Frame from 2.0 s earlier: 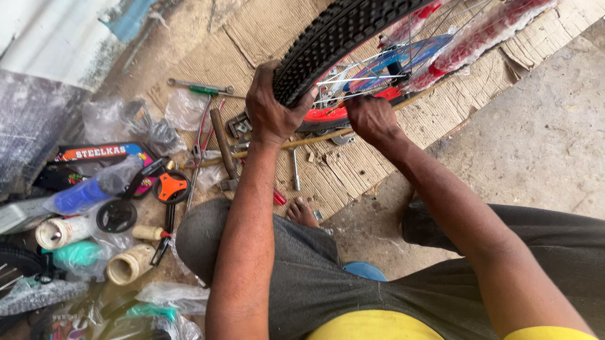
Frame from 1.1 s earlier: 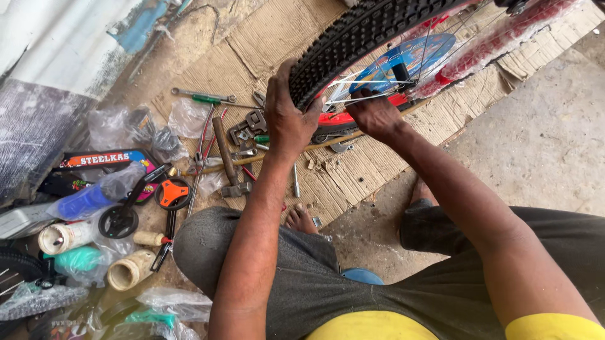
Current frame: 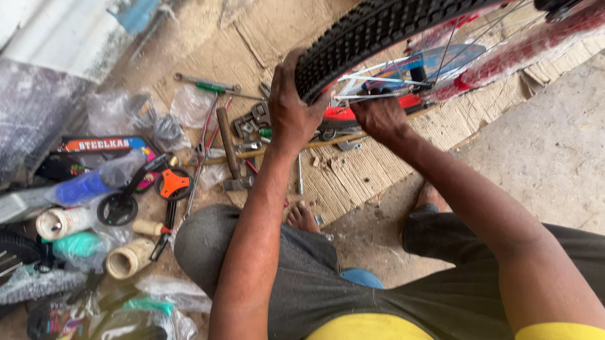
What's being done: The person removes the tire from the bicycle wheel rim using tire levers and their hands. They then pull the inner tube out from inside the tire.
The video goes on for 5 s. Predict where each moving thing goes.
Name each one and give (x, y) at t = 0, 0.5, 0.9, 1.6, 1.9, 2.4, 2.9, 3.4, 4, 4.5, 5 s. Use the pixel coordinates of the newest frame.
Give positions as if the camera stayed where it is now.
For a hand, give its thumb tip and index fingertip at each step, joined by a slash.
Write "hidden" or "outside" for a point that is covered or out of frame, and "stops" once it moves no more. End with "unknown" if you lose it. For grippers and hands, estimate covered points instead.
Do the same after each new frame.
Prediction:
left hand: (329, 89)/(300, 51) (332, 92)/(300, 52) (333, 92)/(299, 52) (339, 131)/(337, 114) (337, 121)/(338, 100) (345, 113)/(344, 98) (344, 110)/(346, 102) (344, 110)/(344, 106) (345, 113)/(348, 105) (344, 116)/(344, 111) (342, 114)/(343, 112)

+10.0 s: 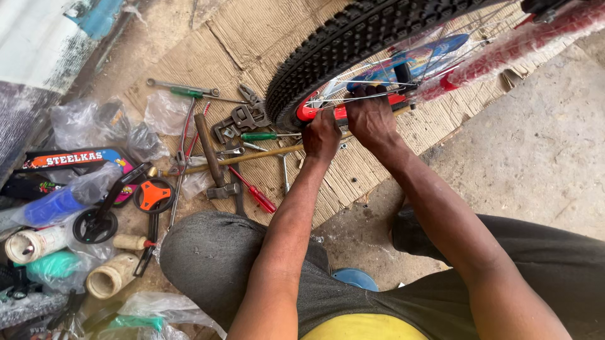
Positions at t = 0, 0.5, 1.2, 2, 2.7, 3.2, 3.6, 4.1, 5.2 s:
right hand: (353, 106)/(352, 101) (354, 109)/(349, 99) (359, 105)/(370, 97) (348, 104)/(377, 92) (349, 105)/(380, 94) (349, 106)/(374, 87) (350, 102)/(378, 89) (352, 103)/(378, 87) (351, 105)/(360, 98)

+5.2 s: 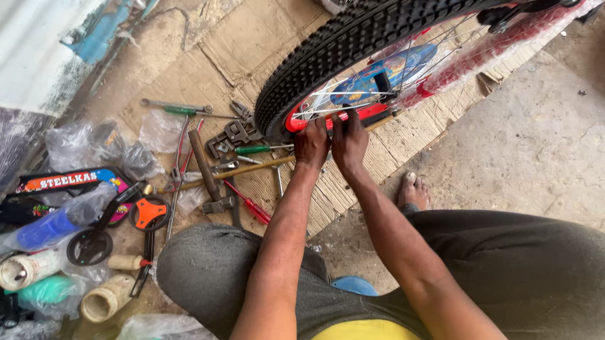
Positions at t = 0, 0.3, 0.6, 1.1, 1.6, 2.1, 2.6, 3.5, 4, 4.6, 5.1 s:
bicycle wheel with red rim and black knobby tire: (378, 76) (376, 74) (387, 71) (389, 74) (392, 74) (388, 70) (386, 70) (387, 73) (387, 71) stops
left hand: (320, 121)/(322, 125) (319, 128)/(319, 123) (333, 132)/(340, 126) (332, 122)/(334, 115) (334, 121)/(335, 114) (334, 120)/(336, 115) (334, 119)/(338, 112) (338, 115)/(341, 107) (340, 114)/(342, 108) (333, 114)/(340, 106) (335, 118)/(338, 109)
right hand: (338, 117)/(346, 110) (338, 106)/(339, 112) (345, 107)/(345, 97) (344, 114)/(352, 103) (348, 110)/(354, 109) (344, 114)/(346, 111) (347, 117)/(346, 105) (349, 111)/(348, 104) (345, 111)/(347, 111) (338, 108)/(342, 107) (343, 113)/(347, 107)

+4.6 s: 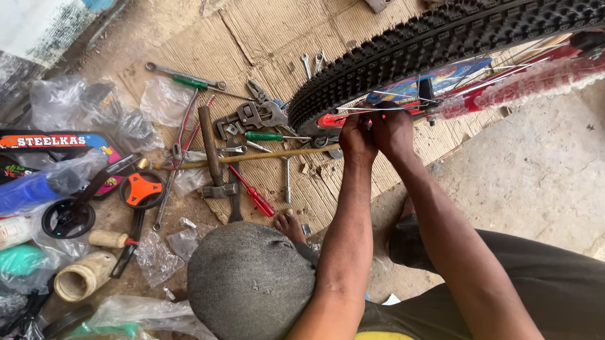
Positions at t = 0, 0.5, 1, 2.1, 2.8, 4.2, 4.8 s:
bicycle wheel with red rim and black knobby tire: (424, 76) (424, 77) (426, 74) (418, 75) (418, 75) (422, 76) (406, 62)
left hand: (353, 110)/(362, 103) (355, 114)/(359, 105) (353, 112)/(358, 104) (334, 119)/(332, 110) (293, 119)/(293, 123) (347, 107)/(320, 72) (141, 181)/(121, 161)
right hand: (369, 106)/(372, 105) (371, 111)/(375, 107) (372, 109)/(376, 108) (371, 116)/(370, 110) (367, 142)/(370, 144) (374, 131)/(372, 129) (350, 163)/(353, 164)

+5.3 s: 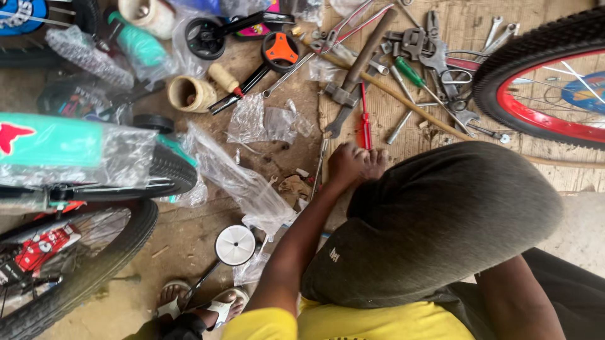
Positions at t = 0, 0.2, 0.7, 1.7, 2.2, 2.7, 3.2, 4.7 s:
bicycle wheel with red rim and black knobby tire: (562, 85) (562, 85) (562, 85) (562, 85) (562, 85) (562, 85) (562, 85) outside
small orange-handled screwdriver: hidden hidden (480, 168) (480, 168) (480, 168) hidden hidden (573, 96)
clear plastic bag: (236, 179) (236, 179) (236, 179) (225, 154) (220, 156) (356, 100) (579, 97) outside
left hand: (363, 152)/(355, 152) (376, 153)/(363, 144) (270, 139)/(262, 138) (261, 156)/(256, 154) (255, 155)/(251, 150) (326, 164)/(339, 147) (537, 160)/(533, 158) (559, 84)/(580, 41)
right hand: (464, 170)/(467, 171) (468, 171)/(471, 173) (461, 171)/(463, 172) (403, 156)/(406, 158) (413, 152)/(415, 151) (498, 157)/(465, 137) outside/(596, 87) (575, 108)/outside

